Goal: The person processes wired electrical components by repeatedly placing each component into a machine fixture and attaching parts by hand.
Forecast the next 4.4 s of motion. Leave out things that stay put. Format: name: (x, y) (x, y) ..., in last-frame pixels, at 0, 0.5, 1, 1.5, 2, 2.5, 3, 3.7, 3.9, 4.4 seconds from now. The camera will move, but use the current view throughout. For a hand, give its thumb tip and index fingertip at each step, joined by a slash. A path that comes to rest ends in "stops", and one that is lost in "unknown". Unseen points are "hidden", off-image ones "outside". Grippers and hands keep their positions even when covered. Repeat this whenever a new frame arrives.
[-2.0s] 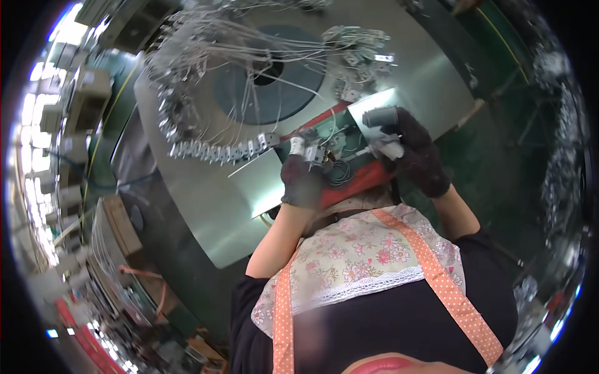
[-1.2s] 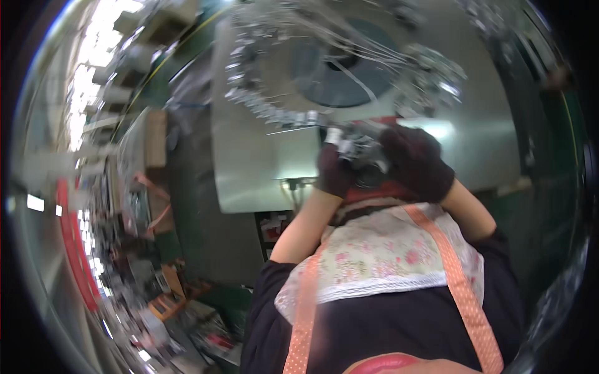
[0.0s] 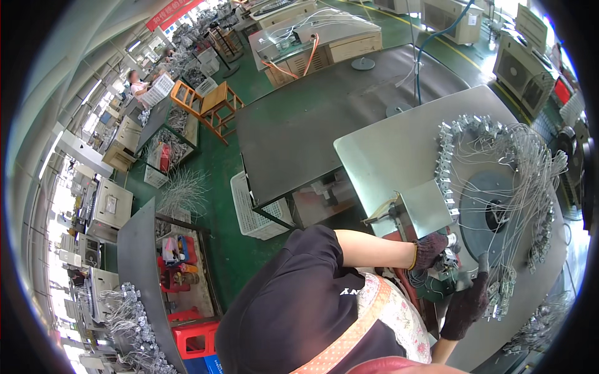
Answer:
metal thermostat with capillary wire: (449, 256) (450, 257) (452, 256) (449, 257) (433, 249) (433, 249) (445, 260) (454, 268) (454, 267) (470, 247)
left hand: (455, 240)/(459, 248) (457, 240)/(459, 246) (458, 239)/(459, 247) (457, 241)/(459, 248) (449, 229)/(453, 243) (450, 231)/(453, 243) (454, 239)/(454, 251) (460, 239)/(458, 258) (466, 240)/(461, 259) (471, 246)/(472, 240)
right hand: (464, 278)/(476, 262) (457, 279)/(478, 260) (467, 275)/(481, 260) (459, 278)/(475, 264) (449, 278)/(471, 270) (432, 281)/(465, 270) (447, 282)/(470, 270) (489, 334)/(500, 328) (493, 312)/(507, 299) (455, 268)/(462, 253)

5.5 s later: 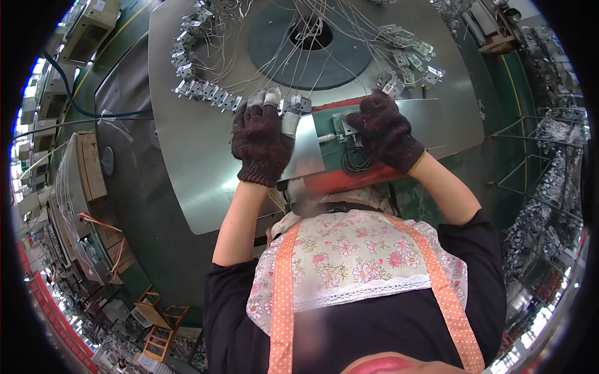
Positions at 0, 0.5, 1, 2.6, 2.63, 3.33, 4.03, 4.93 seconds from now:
metal thermostat with capillary wire: (344, 127) (354, 134) (355, 122) (350, 125) (350, 125) (346, 123) (351, 125) (340, 127)
metal thermostat with capillary wire: hidden hidden hidden (417, 101) (418, 101) (429, 107) (434, 106) (426, 104)
left hand: (294, 111)/(277, 93) (350, 135)/(347, 116) (354, 136)/(348, 118) (349, 137)/(344, 112) (349, 137)/(345, 111) (348, 138)/(345, 116) (351, 138)/(348, 115) (343, 137)/(334, 119)
right hand: (362, 131)/(351, 119) (356, 144)/(353, 107) (381, 128)/(370, 95) (415, 96)/(402, 85) (417, 96)/(403, 85) (452, 123)/(411, 82) (452, 123)/(417, 81) (437, 114)/(409, 83)

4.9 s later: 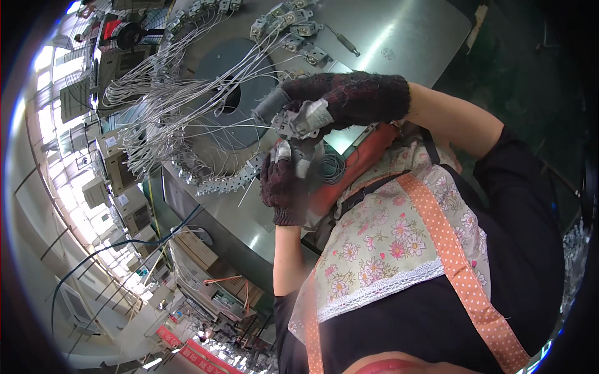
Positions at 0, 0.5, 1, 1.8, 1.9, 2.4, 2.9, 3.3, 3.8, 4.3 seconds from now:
metal thermostat with capillary wire: (298, 152) (297, 149) hidden hidden hidden (250, 177) stops
metal thermostat with capillary wire: (289, 123) (297, 132) (264, 183) (303, 151) (303, 150) (298, 151) (302, 146) stops
metal thermostat with capillary wire: hidden hidden hidden hidden hidden hidden hidden (314, 34) (340, 50) (297, 120)
left hand: (306, 159)/(286, 152) (313, 162)/(292, 148) (312, 155)/(294, 138) (271, 144)/(263, 134) (262, 148)/(255, 141) (279, 160)/(268, 151) (315, 155)/(296, 141) stops
right hand: (299, 130)/(263, 119) (306, 145)/(289, 131) (286, 186)/(248, 186) (319, 150)/(294, 146) (319, 145)/(299, 145) (320, 150)/(275, 142) (304, 116)/(275, 105) (320, 30)/(297, 17) (336, 64)/(315, 47) (289, 118)/(278, 115)

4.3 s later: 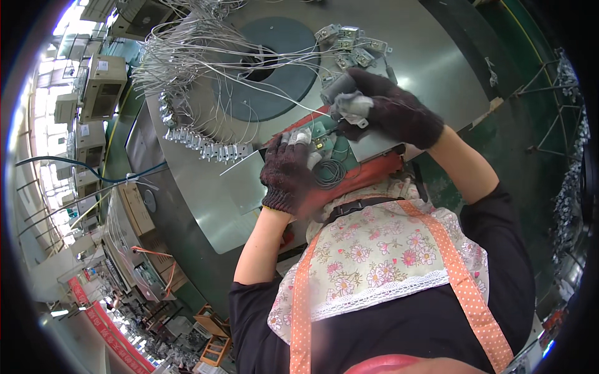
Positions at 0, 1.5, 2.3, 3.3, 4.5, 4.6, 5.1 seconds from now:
metal thermostat with capillary wire: (315, 143) (316, 142) (314, 139) (251, 134) hidden hidden hidden
metal thermostat with capillary wire: (352, 108) (348, 110) (434, 109) (308, 144) (332, 118) (330, 119) (323, 130)
left hand: (317, 156)/(305, 133) (318, 153)/(305, 132) (326, 151)/(313, 130) (264, 136)/(256, 125) (326, 131)/(322, 124) (325, 130)/(321, 124) (319, 134)/(311, 139)
right hand: (351, 101)/(333, 96) (363, 126)/(331, 91) (377, 110)/(371, 97) (326, 150)/(300, 133) (398, 20)/(388, 11) (391, 20)/(381, 11) (371, 55)/(356, 51)

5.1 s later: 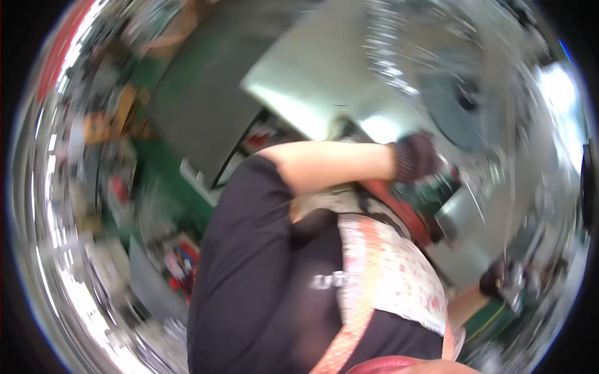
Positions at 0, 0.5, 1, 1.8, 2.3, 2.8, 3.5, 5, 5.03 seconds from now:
metal thermostat with capillary wire: (430, 168) (424, 165) (421, 163) (406, 142) (424, 167) (430, 167) (424, 91) hidden hidden
metal thermostat with capillary wire: (514, 285) (482, 191) (482, 193) (493, 213) (485, 234) (492, 221) (417, 157) (404, 142) (406, 142)
left hand: (423, 162)/(417, 155) (412, 172)/(428, 153) (407, 168)/(422, 150) (396, 152)/(411, 135) (411, 174)/(425, 159) (427, 171)/(434, 155) (417, 107)/(421, 95) (400, 154)/(406, 136) (401, 154)/(408, 135)
right hand: (500, 200)/(498, 185) (496, 197)/(488, 170) (481, 210)/(486, 175) (494, 226)/(490, 192) (469, 215)/(471, 189) (477, 227)/(481, 197) (417, 171)/(423, 154) (482, 182)/(492, 164) (484, 190)/(497, 170)

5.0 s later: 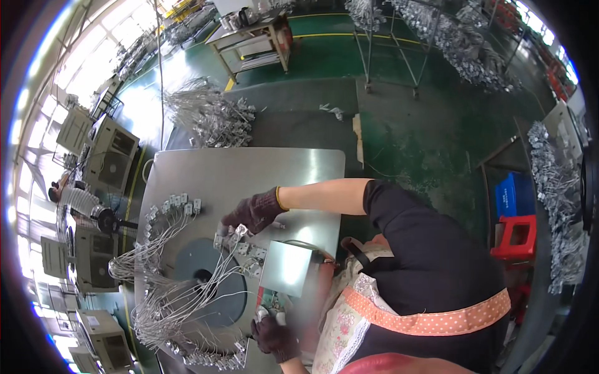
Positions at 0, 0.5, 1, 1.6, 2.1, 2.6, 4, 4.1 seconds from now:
metal thermostat with capillary wire: (271, 313) (274, 315) (277, 303) (278, 302) (271, 296) (266, 290) (246, 335) (246, 335)
metal thermostat with capillary wire: (239, 233) (259, 275) (251, 291) (252, 296) (264, 252) (256, 238) (276, 304) (276, 303)
left hand: (282, 313)/(266, 313) (288, 318)/(271, 319) (284, 308)/(263, 303) (286, 308)/(265, 303) (271, 303)/(272, 306) (279, 299)/(264, 291) (286, 310)/(270, 306) (287, 309)/(270, 305)
right hand: (252, 231)/(229, 233) (270, 282)/(245, 282) (242, 290)/(237, 294) (260, 302)/(236, 293) (279, 267)/(259, 254) (244, 246)/(230, 245) (265, 286)/(250, 285) (262, 280)/(250, 276)

